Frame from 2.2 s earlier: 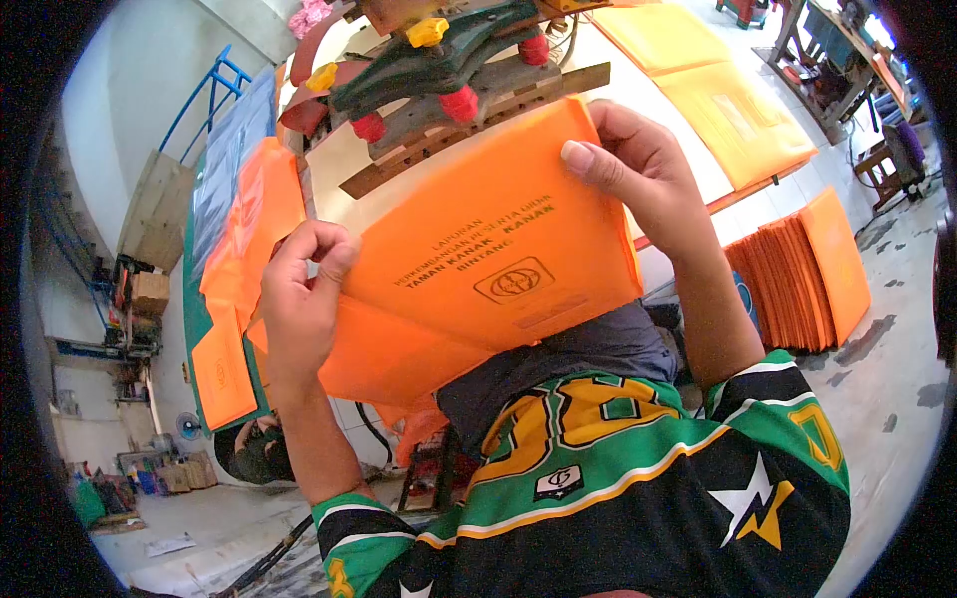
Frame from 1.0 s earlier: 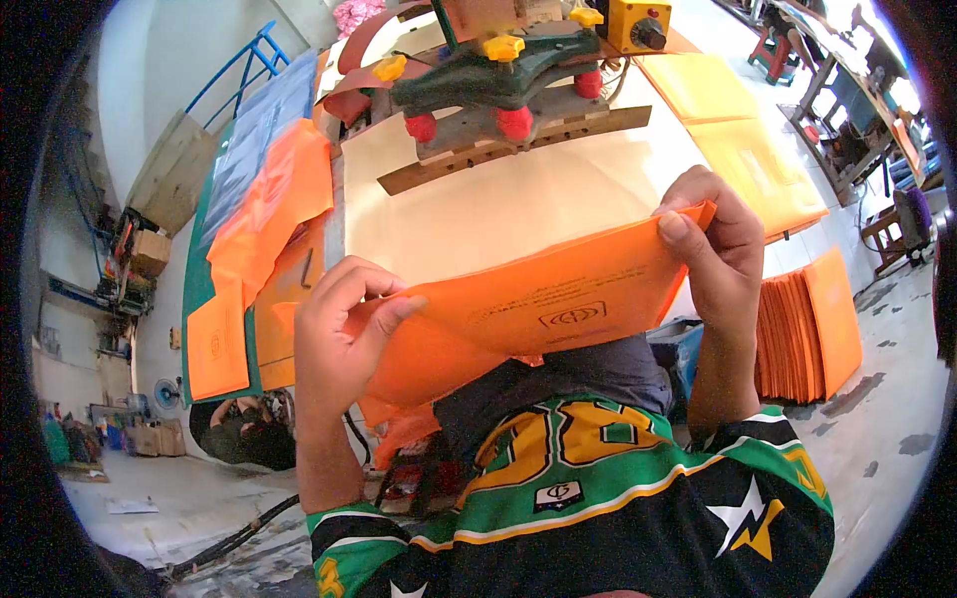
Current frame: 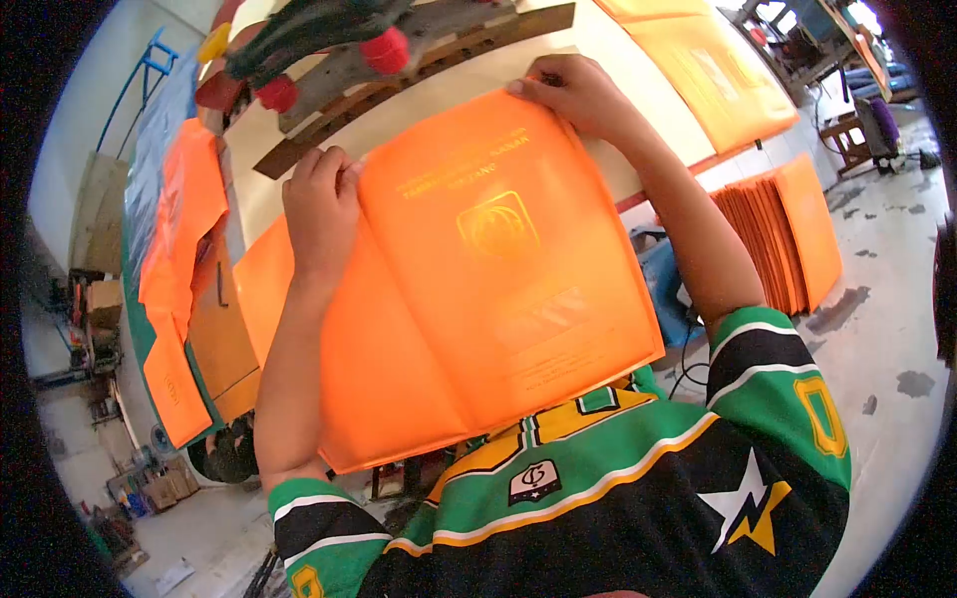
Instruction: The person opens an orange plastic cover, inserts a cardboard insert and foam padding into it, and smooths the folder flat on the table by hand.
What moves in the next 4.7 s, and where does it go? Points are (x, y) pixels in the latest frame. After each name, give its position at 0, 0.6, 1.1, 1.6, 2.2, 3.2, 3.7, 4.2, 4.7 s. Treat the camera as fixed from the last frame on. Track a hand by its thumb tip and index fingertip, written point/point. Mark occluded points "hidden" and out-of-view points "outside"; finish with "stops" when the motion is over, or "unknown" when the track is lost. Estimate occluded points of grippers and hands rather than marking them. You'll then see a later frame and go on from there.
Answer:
orange plastic folder cover with gold print: (434, 299) (446, 291) (443, 295) (445, 296) (432, 276) (433, 250) (416, 260) (379, 278) (353, 291)
left hand: (358, 162)/(343, 173) (365, 164)/(356, 168) (434, 201)/(414, 163) (438, 215)/(419, 161) (424, 194)/(405, 139) (411, 189)/(387, 139) (390, 204)/(363, 153) (352, 233)/(328, 182) unknown
right hand: (511, 87)/(536, 93) (508, 93)/(538, 86) (540, 85)/(542, 67) (513, 184)/(514, 118) (506, 136)/(515, 77) (537, 85)/(540, 61) (508, 102)/(508, 61) (465, 129)/(470, 79) (431, 141)/(442, 101)

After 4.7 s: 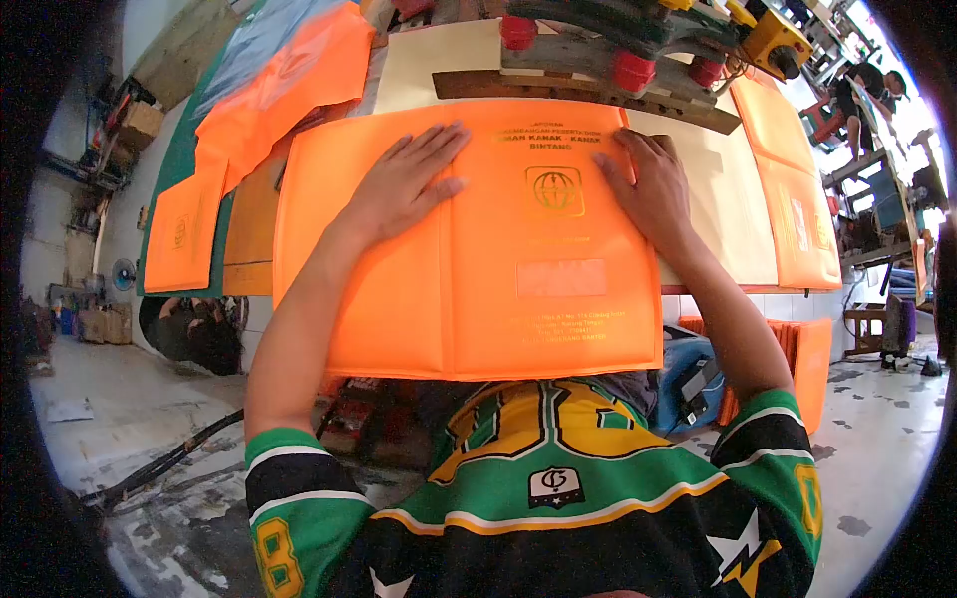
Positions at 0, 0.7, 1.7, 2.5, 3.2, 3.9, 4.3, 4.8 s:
orange plastic folder cover with gold print: (456, 239) (461, 245) (480, 239) (481, 241) (494, 241) (497, 242) (505, 244) (493, 243)
right hand: (605, 159)/(624, 135) (609, 161)/(619, 139) (616, 176)/(628, 154) (619, 177)/(630, 145) (693, 238)/(677, 234) (652, 335)/(642, 343) (650, 344)/(646, 351) (647, 350)/(648, 356)

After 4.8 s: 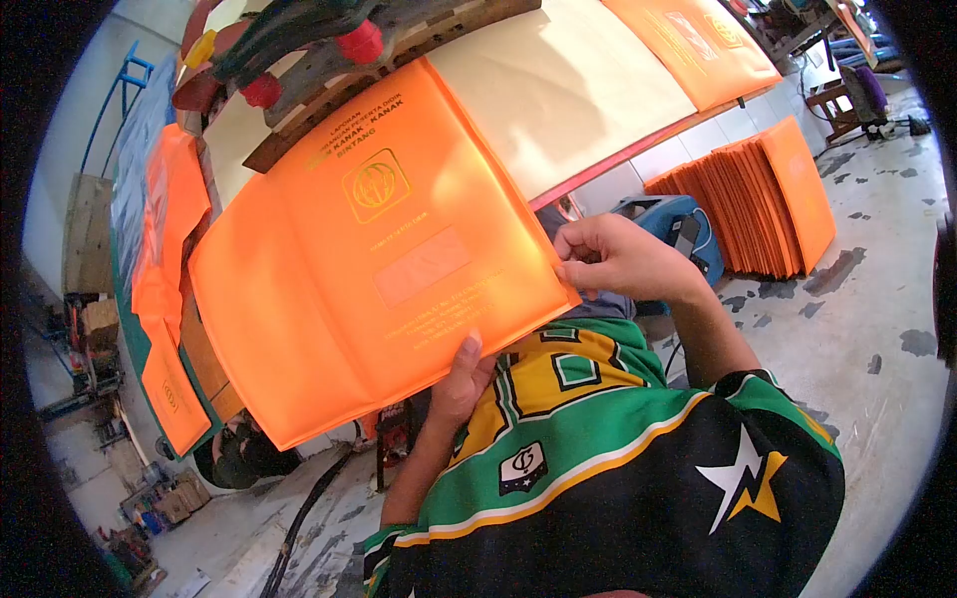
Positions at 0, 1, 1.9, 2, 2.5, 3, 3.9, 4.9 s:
orange plastic folder cover with gold print: (356, 262) (353, 263) (334, 277) (334, 277) (310, 299) (317, 291) (323, 278) (331, 278)
left hand: (465, 334)/(472, 309) (499, 329)/(518, 309) (404, 366)/(418, 345) (465, 386)/(485, 369) (354, 307)/(308, 271) (360, 337)/(315, 297) (371, 230)/(330, 177) (369, 184)/(334, 138)
right hand: (561, 275)/(570, 278) (575, 302)/(577, 312) (527, 225)/(532, 249) (541, 203)/(550, 226) (403, 230)/(378, 184) (413, 234)/(388, 163) (414, 224)/(395, 151) (384, 159)/(375, 111)

